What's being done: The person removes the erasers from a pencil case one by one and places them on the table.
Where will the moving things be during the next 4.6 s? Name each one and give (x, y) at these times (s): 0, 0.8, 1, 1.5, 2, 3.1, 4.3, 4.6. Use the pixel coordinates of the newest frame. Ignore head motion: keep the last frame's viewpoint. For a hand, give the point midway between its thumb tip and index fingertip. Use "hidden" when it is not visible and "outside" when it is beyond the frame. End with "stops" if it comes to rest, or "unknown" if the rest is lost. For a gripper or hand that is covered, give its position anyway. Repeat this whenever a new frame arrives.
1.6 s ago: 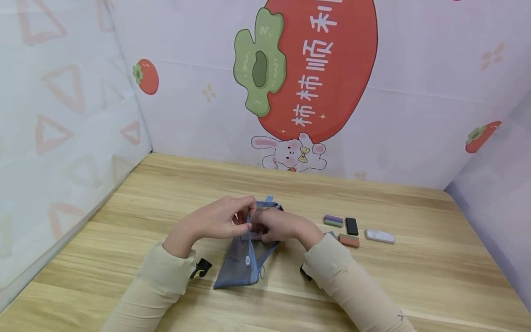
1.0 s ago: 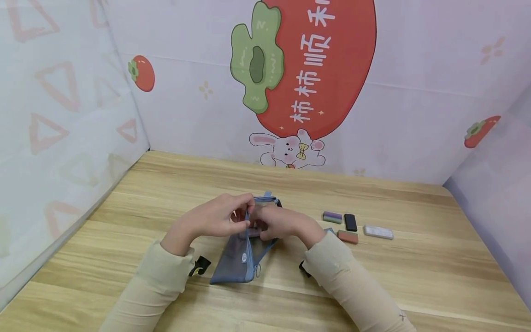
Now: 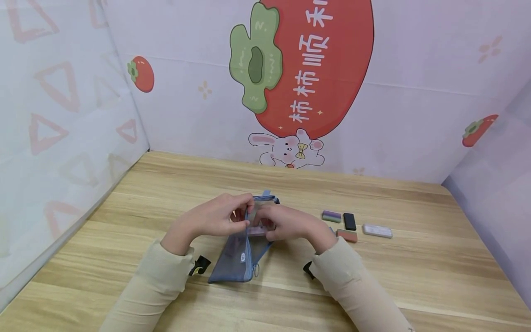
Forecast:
long lilac patterned eraser: (257, 231) (262, 231) (263, 230) (267, 230) (271, 228) (284, 222) (300, 212) (305, 210)
right hand: (261, 232) (267, 233) (268, 233) (272, 233) (276, 230) (289, 225) (306, 215) (312, 213)

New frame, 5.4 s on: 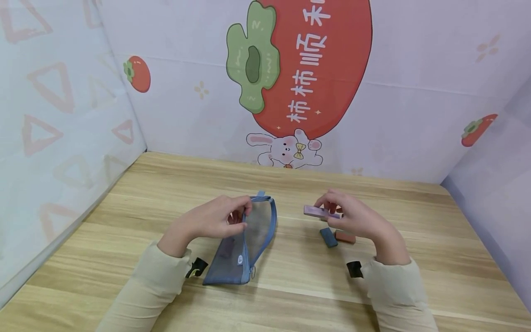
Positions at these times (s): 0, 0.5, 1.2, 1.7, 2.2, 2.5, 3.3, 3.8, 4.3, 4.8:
long lilac patterned eraser: (315, 212) (325, 213) (339, 217) (351, 222) (358, 228) (362, 231) (371, 237) (372, 241) (372, 244) (372, 246)
right hand: (323, 216) (332, 216) (346, 222) (356, 226) (366, 232) (369, 234) (379, 240) (379, 245) (379, 249) (379, 250)

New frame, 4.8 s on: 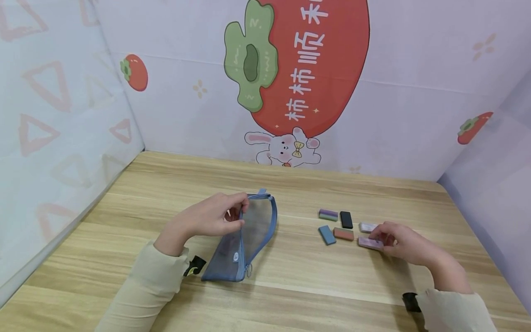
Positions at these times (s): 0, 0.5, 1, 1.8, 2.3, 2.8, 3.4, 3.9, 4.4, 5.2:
right hand: (377, 248) (378, 249) (378, 247) (366, 237) (357, 233) (344, 231) (328, 225) (311, 226) (297, 226) (278, 228)

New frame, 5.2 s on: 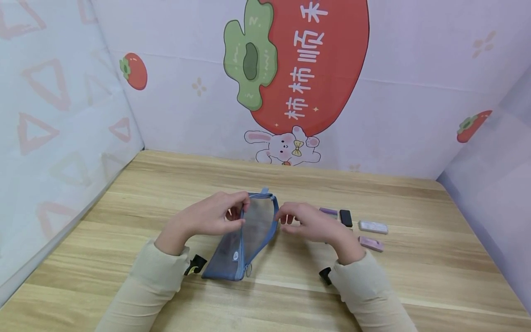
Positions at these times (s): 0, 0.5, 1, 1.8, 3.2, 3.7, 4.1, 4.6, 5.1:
right hand: (278, 226) (265, 227) (253, 232) (245, 241) (243, 247) stops

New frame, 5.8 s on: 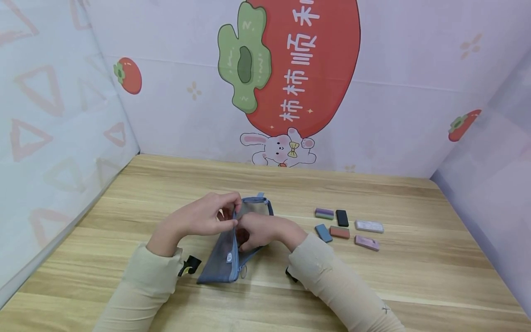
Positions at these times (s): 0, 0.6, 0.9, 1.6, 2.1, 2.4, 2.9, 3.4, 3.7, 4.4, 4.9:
short pink eraser: hidden (243, 237) (243, 239) (244, 239) (248, 238) (248, 237) (254, 234) (260, 233) (264, 231) (275, 230) (288, 230)
right hand: (239, 248) (240, 247) (243, 246) (248, 242) (254, 239) (255, 238) (259, 235) (267, 234) (270, 232) (281, 233) (296, 233)

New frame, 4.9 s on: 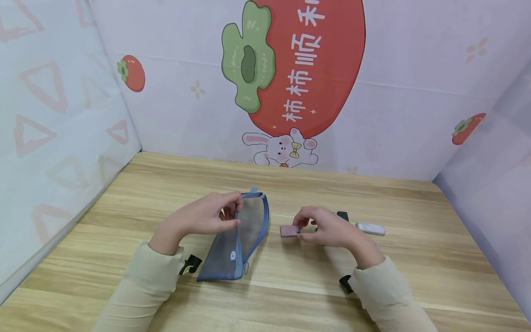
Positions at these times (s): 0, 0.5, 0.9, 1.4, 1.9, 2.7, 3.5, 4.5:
short pink eraser: (290, 231) (301, 232) (307, 232) (311, 233) (318, 237) (329, 244) (332, 250) (331, 253)
right hand: (297, 234) (310, 235) (316, 236) (321, 237) (327, 241) (337, 247) (340, 254) (338, 256)

